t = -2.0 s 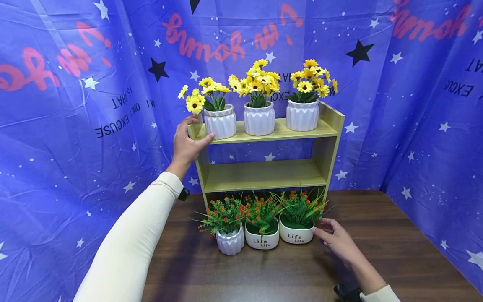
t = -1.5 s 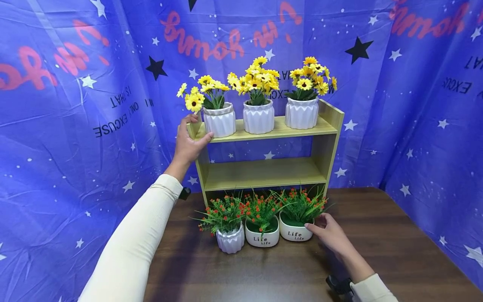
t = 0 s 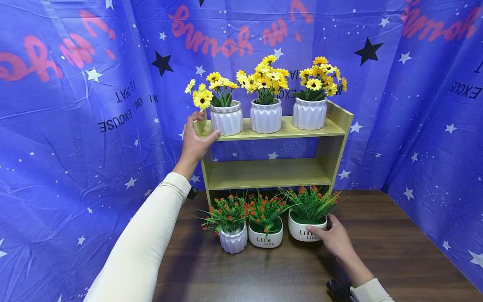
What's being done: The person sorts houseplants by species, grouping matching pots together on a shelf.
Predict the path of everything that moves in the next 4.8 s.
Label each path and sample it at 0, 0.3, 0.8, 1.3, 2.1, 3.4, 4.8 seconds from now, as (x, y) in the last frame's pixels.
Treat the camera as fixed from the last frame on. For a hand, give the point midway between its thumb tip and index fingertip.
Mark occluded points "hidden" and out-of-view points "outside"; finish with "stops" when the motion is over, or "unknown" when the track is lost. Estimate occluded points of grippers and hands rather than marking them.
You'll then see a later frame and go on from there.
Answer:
orange-flowered plant in white Life pot: (307, 226) (312, 222) (319, 195) (305, 176) (301, 167) stops
right hand: (316, 221) (322, 215) (330, 189) (315, 171) (311, 162) (310, 161) (317, 184)

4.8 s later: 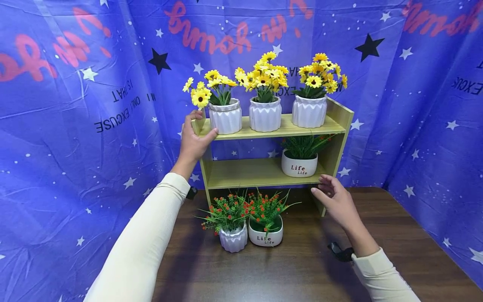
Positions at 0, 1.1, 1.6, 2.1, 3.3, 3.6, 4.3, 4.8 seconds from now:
orange-flowered plant in white Life pot: (266, 231) (266, 231) (266, 230) (269, 230) (269, 181) (265, 175) (259, 166) (265, 165)
right hand: (317, 183) (275, 227) (275, 225) (278, 224) (279, 175) (274, 169) (267, 158) (275, 157)

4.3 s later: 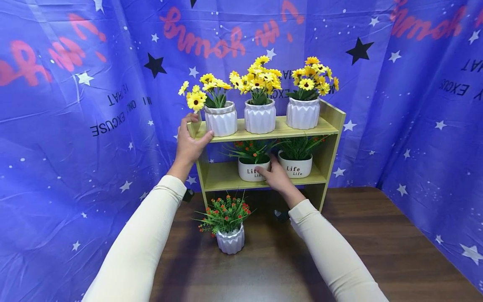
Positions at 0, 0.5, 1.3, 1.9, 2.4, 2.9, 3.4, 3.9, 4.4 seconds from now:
orange-flowered plant in ribbed white pot: (230, 237) (230, 237) (230, 237) (230, 237) (230, 237) (229, 236) (235, 228) (236, 208) (233, 193)
right hand: (262, 159) (270, 158) (275, 169) (248, 227) (234, 233) (234, 231) (239, 223) (240, 203) (238, 188)

